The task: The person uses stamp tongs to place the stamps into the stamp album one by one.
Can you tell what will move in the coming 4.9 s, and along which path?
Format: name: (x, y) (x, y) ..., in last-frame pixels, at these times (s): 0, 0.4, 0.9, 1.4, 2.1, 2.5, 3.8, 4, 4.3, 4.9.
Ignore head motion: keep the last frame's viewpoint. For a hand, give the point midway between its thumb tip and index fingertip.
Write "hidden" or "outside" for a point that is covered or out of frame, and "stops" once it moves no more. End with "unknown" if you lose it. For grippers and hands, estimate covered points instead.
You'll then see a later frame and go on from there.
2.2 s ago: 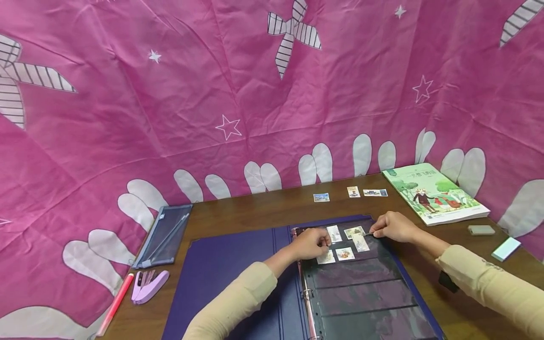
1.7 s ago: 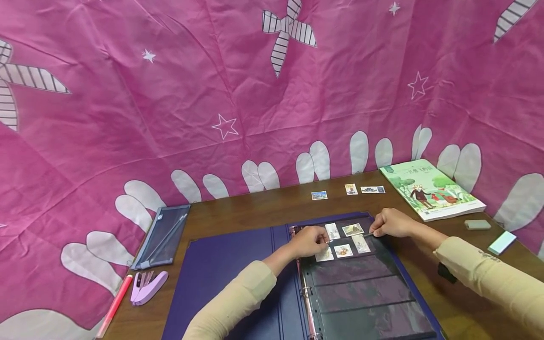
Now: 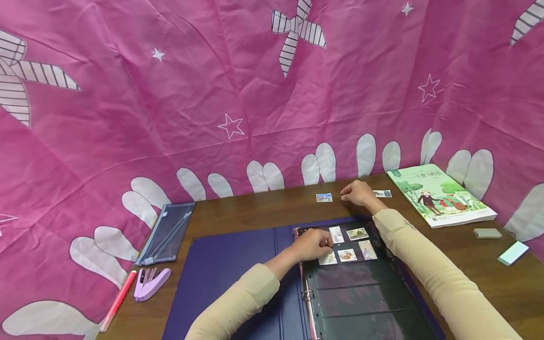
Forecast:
metal stamp tongs: (339, 195) (336, 196) (334, 196) (333, 188) (342, 227) (348, 242) (340, 261) (341, 263) (341, 264) (343, 259)
blue landscape stamp: (324, 197) (324, 197) (322, 198) (321, 191) (328, 231) (333, 247) (328, 271) (328, 272) (327, 273) (325, 276)
left hand: (328, 250) (329, 250) (327, 273) (327, 275) (327, 272) (329, 265) stops
right hand: (340, 196) (336, 196) (335, 197) (334, 190) (343, 227) (348, 243) (342, 263) (342, 265) (342, 265) (342, 255)

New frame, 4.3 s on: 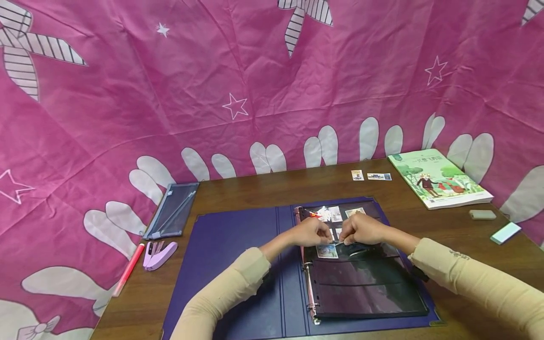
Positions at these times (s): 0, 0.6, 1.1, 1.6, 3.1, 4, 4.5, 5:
metal stamp tongs: (340, 243) (342, 238) (370, 174) (367, 175) (352, 219) (353, 237) (354, 242) (358, 231)
upright stamp with orange figure: (357, 175) (357, 175) (357, 175) (357, 175) (340, 225) (344, 248) stops
right hand: (341, 244) (341, 235) (369, 175) (367, 174) (352, 217) (352, 239) (353, 243) (359, 229)

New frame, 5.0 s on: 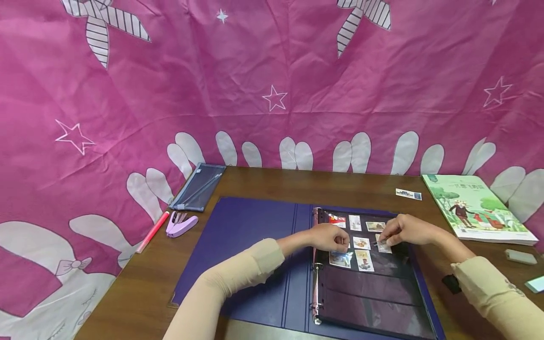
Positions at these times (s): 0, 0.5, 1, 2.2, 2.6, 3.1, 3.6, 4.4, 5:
metal stamp tongs: (379, 243) (426, 193) (425, 196) (429, 190) (411, 198) (396, 234) (402, 248) (409, 253) (408, 252)
long white stamp with dark picture: (409, 195) (409, 195) (409, 195) (409, 188) (391, 198) (376, 236) (384, 250) (392, 259) (393, 260)
right hand: (381, 241) (426, 194) (428, 196) (432, 192) (415, 200) (398, 234) (404, 249) (412, 254) (411, 251)

